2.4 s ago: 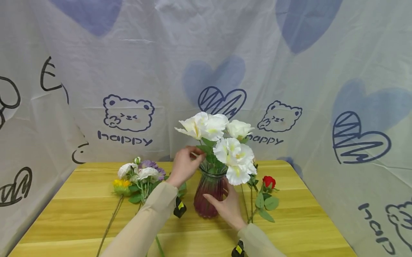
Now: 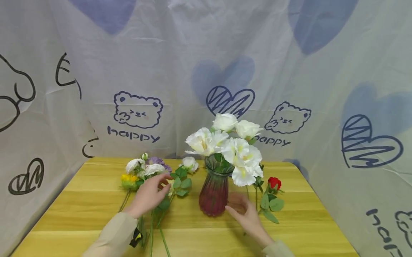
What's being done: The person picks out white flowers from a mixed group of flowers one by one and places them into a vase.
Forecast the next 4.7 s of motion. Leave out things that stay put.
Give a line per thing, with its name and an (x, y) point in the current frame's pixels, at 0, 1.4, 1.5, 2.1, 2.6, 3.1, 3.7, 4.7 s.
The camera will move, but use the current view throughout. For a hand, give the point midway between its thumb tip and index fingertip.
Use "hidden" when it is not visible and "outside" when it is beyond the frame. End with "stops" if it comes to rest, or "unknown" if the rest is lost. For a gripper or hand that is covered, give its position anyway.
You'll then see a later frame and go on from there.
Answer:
white peony spray with two blooms and a bud: (147, 173) (147, 173) (147, 173) (153, 183) (154, 182) (153, 181) (149, 171) (149, 148)
left hand: (173, 179) (158, 221) (159, 222) (155, 220) (154, 207) (157, 209) (154, 202) (156, 183)
right hand: (225, 196) (194, 206) (193, 206) (195, 210) (196, 211) (198, 210) (216, 200) (220, 179)

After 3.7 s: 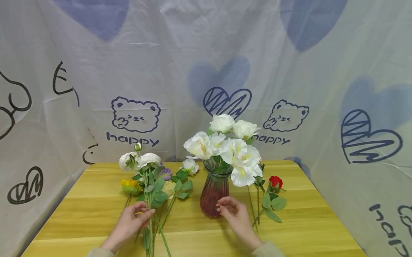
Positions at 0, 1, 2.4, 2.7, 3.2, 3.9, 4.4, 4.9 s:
white peony spray with two blooms and a bud: (146, 175) (145, 153) (158, 96) (174, 99) (197, 116) (199, 126) (197, 133) (195, 142)
left hand: (155, 205) (156, 186) (185, 143) (197, 141) (207, 154) (207, 156) (207, 157) (209, 161)
right hand: (217, 201) (220, 180) (212, 183) (212, 183) (212, 183) stops

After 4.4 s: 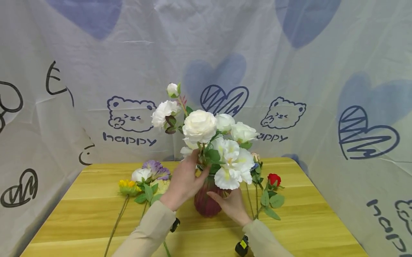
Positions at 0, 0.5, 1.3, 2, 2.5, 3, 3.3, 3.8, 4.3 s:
white peony spray with two blooms and a bud: (194, 132) (191, 142) (192, 144) (212, 163) (237, 164) stops
left hand: (205, 156) (207, 160) (200, 152) (206, 165) (217, 173) (214, 173) (200, 172) (173, 170) (164, 175)

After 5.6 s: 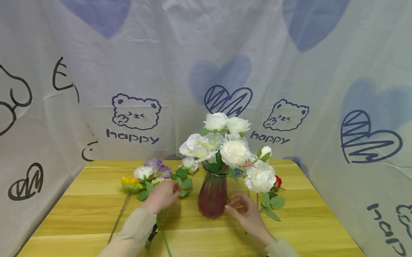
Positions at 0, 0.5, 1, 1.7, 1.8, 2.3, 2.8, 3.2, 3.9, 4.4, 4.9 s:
single white rose with leafy stem: (183, 179) (183, 180) (183, 180) (184, 181) (184, 181) (185, 193) (188, 189) (191, 189) (180, 180) (172, 165) (164, 145)
left hand: (180, 189) (179, 190) (179, 192) (180, 199) (180, 199) (175, 206) (180, 196) (185, 198) (183, 197) (177, 185) (172, 169)
right hand: (225, 197) (207, 205) (201, 208) (193, 215) (192, 216) (192, 222) (196, 221) (198, 220) (199, 221) (206, 215) (220, 200)

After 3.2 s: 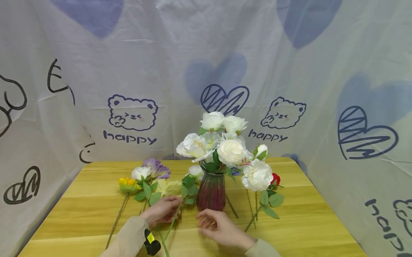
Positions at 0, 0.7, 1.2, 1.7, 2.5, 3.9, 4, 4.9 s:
single white rose with leafy stem: (189, 188) (177, 180) (170, 165) (161, 146) (166, 122) (203, 124) (206, 128) (213, 137)
left hand: (183, 198) (182, 197) (175, 185) (170, 169) (181, 153) (211, 147) (211, 149) (215, 160)
right hand: (197, 220) (198, 221) (205, 214) (218, 199) (213, 180) stops

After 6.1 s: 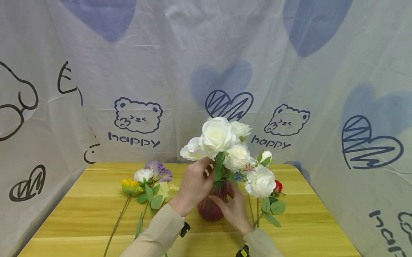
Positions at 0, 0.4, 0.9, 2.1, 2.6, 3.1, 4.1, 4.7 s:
single white rose with leafy stem: (218, 148) (219, 154) (219, 160) stops
left hand: (216, 164) (216, 168) (212, 175) (203, 183) (168, 190) (135, 190) (146, 205) (159, 209)
right hand: (213, 184) (214, 183) (214, 182) (216, 182) (224, 191) (197, 200) (163, 224) (167, 227)

